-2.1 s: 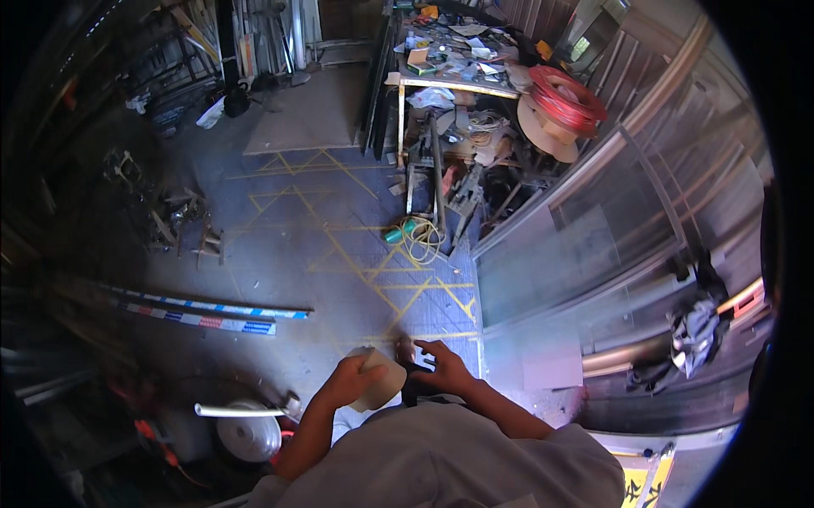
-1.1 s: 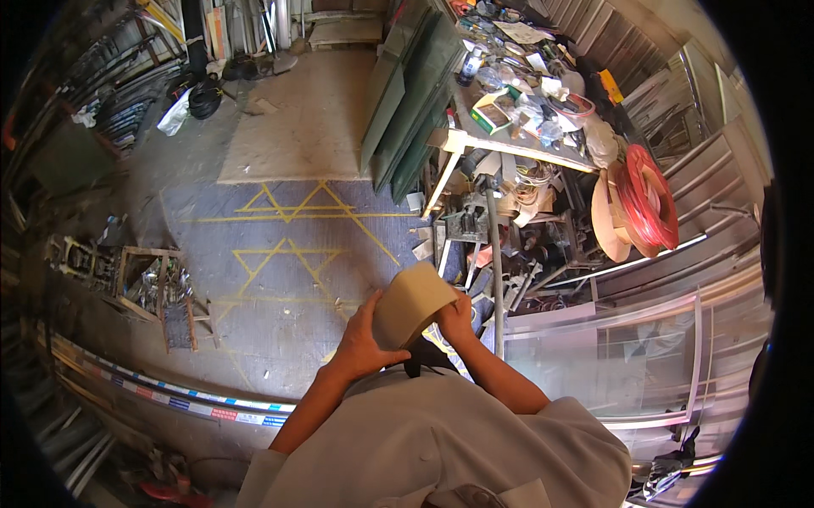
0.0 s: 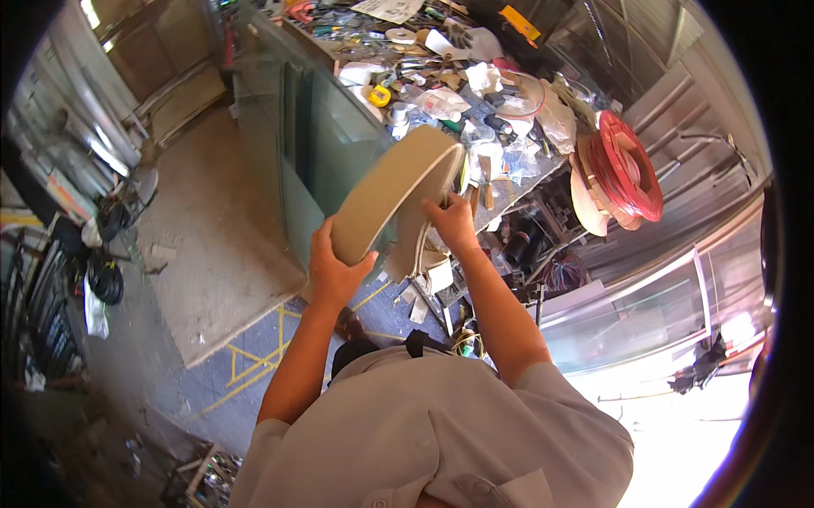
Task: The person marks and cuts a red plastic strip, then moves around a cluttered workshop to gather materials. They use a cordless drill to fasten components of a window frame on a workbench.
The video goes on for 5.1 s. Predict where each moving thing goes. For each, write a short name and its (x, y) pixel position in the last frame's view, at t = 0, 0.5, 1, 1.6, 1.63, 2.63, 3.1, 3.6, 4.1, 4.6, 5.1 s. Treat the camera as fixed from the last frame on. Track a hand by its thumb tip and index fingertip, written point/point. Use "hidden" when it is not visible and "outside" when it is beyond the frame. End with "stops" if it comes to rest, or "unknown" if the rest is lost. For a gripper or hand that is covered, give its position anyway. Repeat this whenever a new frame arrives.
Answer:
curved brown cardboard strip: (404, 175) (377, 173) (368, 161) stops
thin reddish plastic coil: (519, 95) (519, 95) (519, 95) (526, 78) (523, 73) outside hidden hidden hidden hidden hidden
left hand: (372, 254)/(336, 217) (359, 237)/(330, 208) (395, 169)/(364, 122) (377, 159)/(353, 125) (373, 161)/(347, 129) (306, 341)/(215, 214) (133, 454)/(54, 445) unknown
right hand: (425, 203)/(430, 200) (431, 207)/(428, 214) (501, 173)/(503, 182) (535, 102)/(539, 95) (534, 92)/(540, 84) (491, 166)/(495, 186) (439, 185)/(450, 210) (305, 222)/(326, 239) (199, 253)/(221, 260) (168, 312)/(184, 306) (173, 357)/(190, 345)

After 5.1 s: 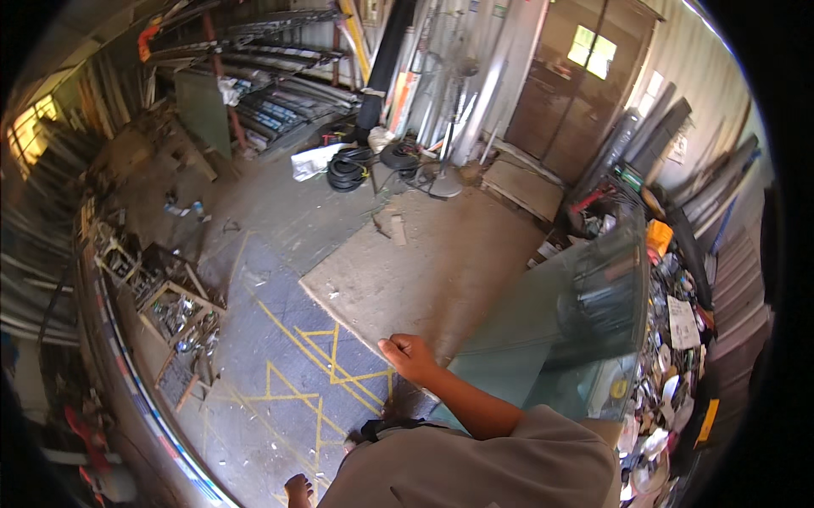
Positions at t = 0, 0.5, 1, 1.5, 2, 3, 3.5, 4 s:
left hand: (303, 476)/(306, 476) (296, 454)/(300, 454) outside outside outside unknown
right hand: (382, 343)/(399, 358) (412, 354)/(423, 370) (312, 380)/(333, 391) (241, 475)/(251, 474) outside outside unknown

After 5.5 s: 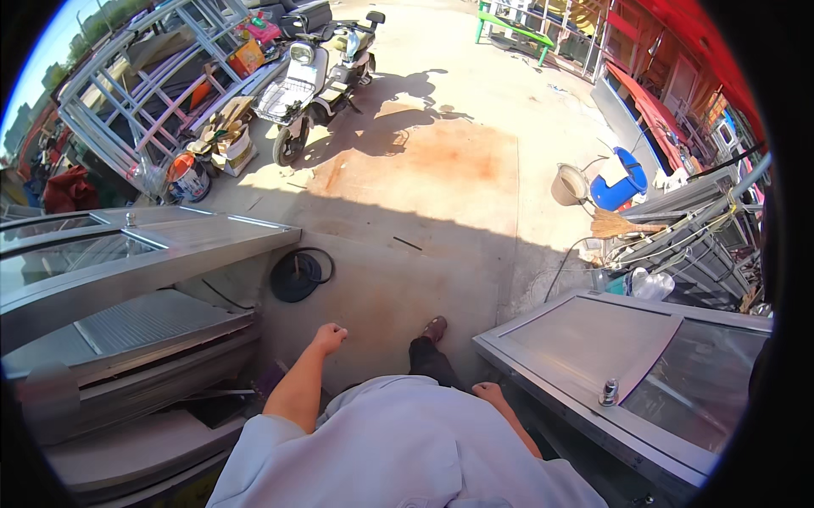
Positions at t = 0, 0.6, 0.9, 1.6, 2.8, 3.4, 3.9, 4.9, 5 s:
left hand: (345, 335)/(342, 339) (394, 280)/(391, 287) (412, 217)/(411, 224) (473, 151)/(473, 157) (529, 95)/(523, 95) (537, 91)/(533, 94) (569, 79)/(566, 82) (599, 100)/(594, 102) (600, 102)/(594, 103)
right hand: (475, 389)/(474, 391) (526, 250)/(524, 254) (534, 248)/(533, 255) (567, 194)/(565, 201) (581, 149)/(579, 154) (598, 120)/(597, 124) (603, 128)/(602, 131) (623, 117)/(622, 120) (622, 120)/(621, 122)

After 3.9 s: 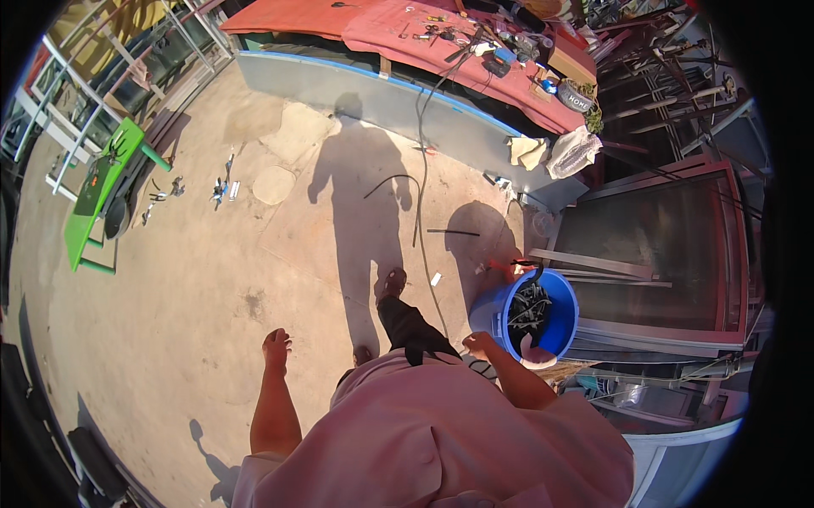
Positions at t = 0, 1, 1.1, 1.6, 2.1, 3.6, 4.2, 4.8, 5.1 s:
red-handled pliers: (429, 150) (429, 150) (429, 150) (429, 150) (420, 154) (415, 163) hidden hidden hidden
curved black rubber strip: (397, 177) (397, 177) (397, 177) (397, 177) (397, 177) (397, 177) (383, 172) (384, 182) (370, 183)
left hand: (282, 328)/(284, 330) (336, 199)/(330, 209) (343, 202)/(332, 210) (371, 189)/(348, 196) (367, 172)/(345, 181) (360, 172)/(336, 181) (348, 189)/(326, 201) stops
right hand: (462, 342)/(465, 344) (400, 145)/(402, 152) (397, 143)/(399, 150) (415, 159)/(418, 160) (421, 156)/(422, 152) (404, 154)/(406, 156) (388, 152)/(392, 152) (390, 175)/(393, 176) (411, 170)/(415, 174)

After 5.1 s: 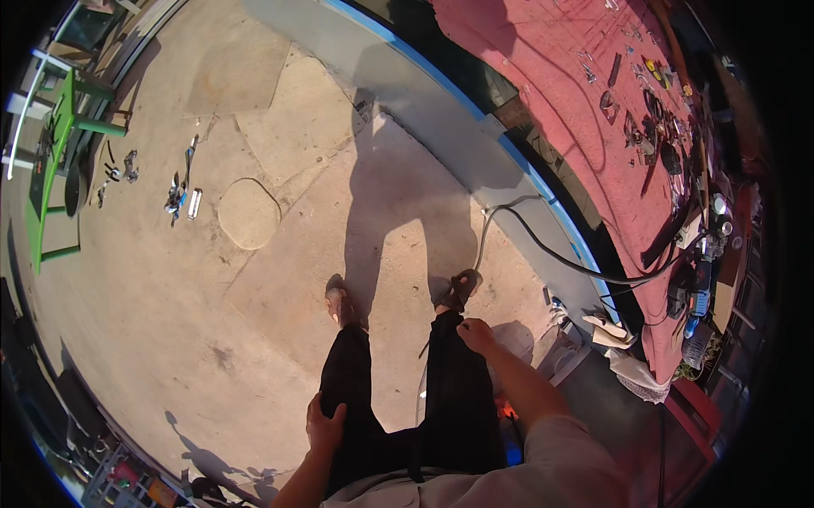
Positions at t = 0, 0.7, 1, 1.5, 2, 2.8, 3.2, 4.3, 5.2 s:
red-handled pliers: hidden (487, 338) (529, 166) (577, 131) (577, 131) hidden hidden hidden hidden
curved black rubber strip: (396, 238) (364, 194) (355, 181) (355, 181) (355, 181) hidden hidden hidden hidden
left hand: (343, 407)/(320, 393) (284, 409)/(288, 411) (277, 376)/(283, 377) (301, 257)/(299, 257) (265, 186)/(267, 192) (180, 162)/(190, 168) (177, 139)/(188, 147) (118, 44)/(123, 50) outside
right hand: (459, 327)/(461, 329) (483, 355)/(494, 352) (537, 171)/(539, 177) (604, 96)/(610, 99) (528, 29)/(537, 29) outside outside outside outside

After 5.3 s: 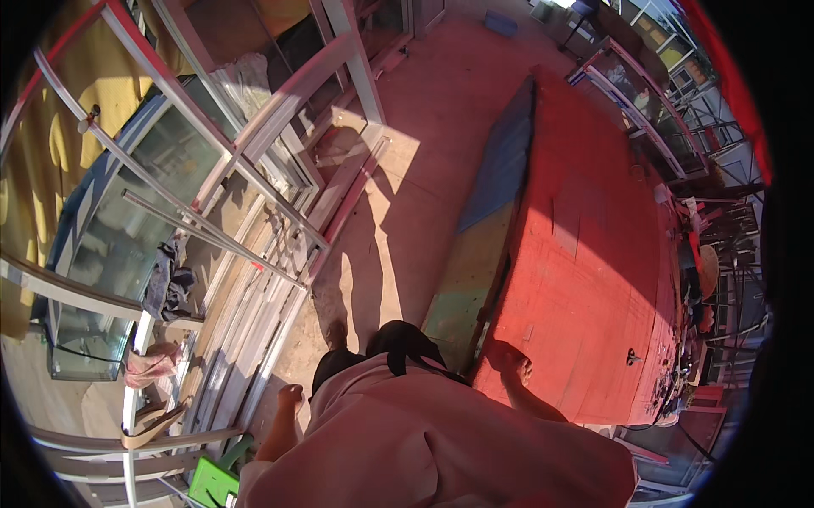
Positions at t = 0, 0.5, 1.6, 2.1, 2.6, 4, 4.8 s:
left hand: (299, 389)/(300, 392) (320, 272)/(320, 274) (421, 131)/(420, 133) (416, 166)/(415, 169) (441, 160)/(440, 163) (475, 175)/(464, 176) (535, 148)/(532, 159)
right hand: (506, 356)/(528, 360) (507, 361)/(519, 374) (503, 275)/(511, 292) (506, 276)/(516, 294) (536, 293)/(536, 308) (614, 411)/(619, 405) (568, 185)/(559, 185)

